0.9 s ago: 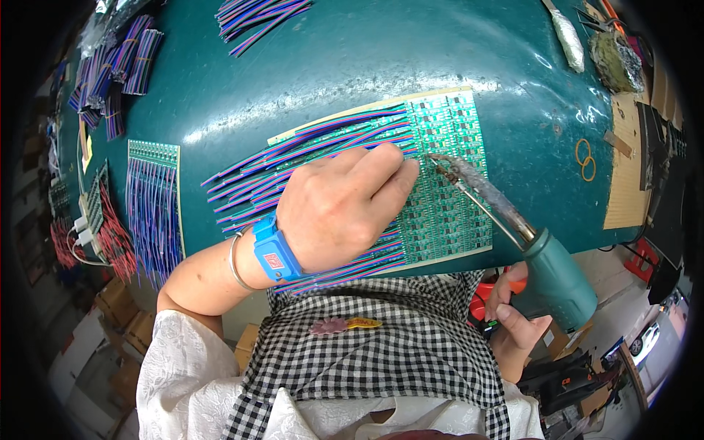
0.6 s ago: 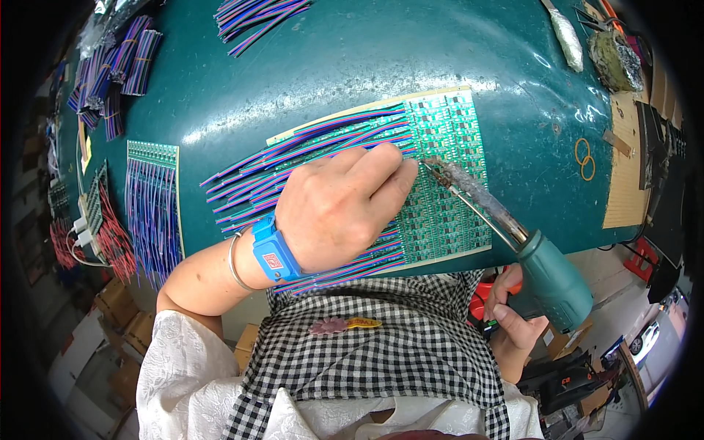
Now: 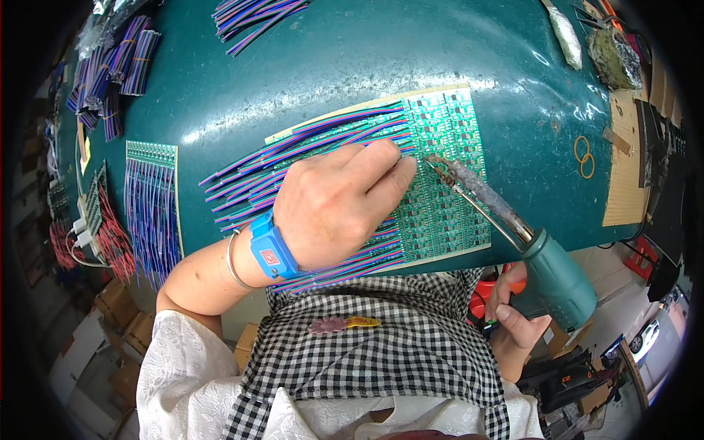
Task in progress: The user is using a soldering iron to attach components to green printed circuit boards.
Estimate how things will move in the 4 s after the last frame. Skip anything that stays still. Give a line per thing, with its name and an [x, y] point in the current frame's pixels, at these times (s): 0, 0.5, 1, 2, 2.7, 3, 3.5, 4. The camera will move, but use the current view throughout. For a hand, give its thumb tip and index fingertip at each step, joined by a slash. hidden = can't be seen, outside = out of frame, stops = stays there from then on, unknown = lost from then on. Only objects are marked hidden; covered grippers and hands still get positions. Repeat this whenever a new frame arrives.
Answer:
teal soldering gun: [542, 252] [532, 252] [536, 249] [674, 252] [670, 206] [638, 227] [572, 223] [563, 229]
multicolored ribbon wire: hidden hidden hidden hidden hidden hidden [279, 50] [291, 65]
multicolored ribbon wire: hidden hidden hidden hidden hidden [292, 16] [317, 41] [375, 106]
left hand: [373, 190]/[406, 165] [373, 187]/[406, 166] [382, 193]/[403, 165] [370, 183]/[404, 169] [276, 28]/[270, 26] [291, 17]/[275, 16] [298, 40]/[302, 33] [339, 116]/[371, 99]
right hand: [496, 312]/[511, 267] [490, 310]/[508, 281] [494, 313]/[507, 265] [627, 284]/[649, 236] [621, 245]/[653, 221] [578, 276]/[619, 242] [520, 284]/[554, 236] [509, 296]/[537, 243]

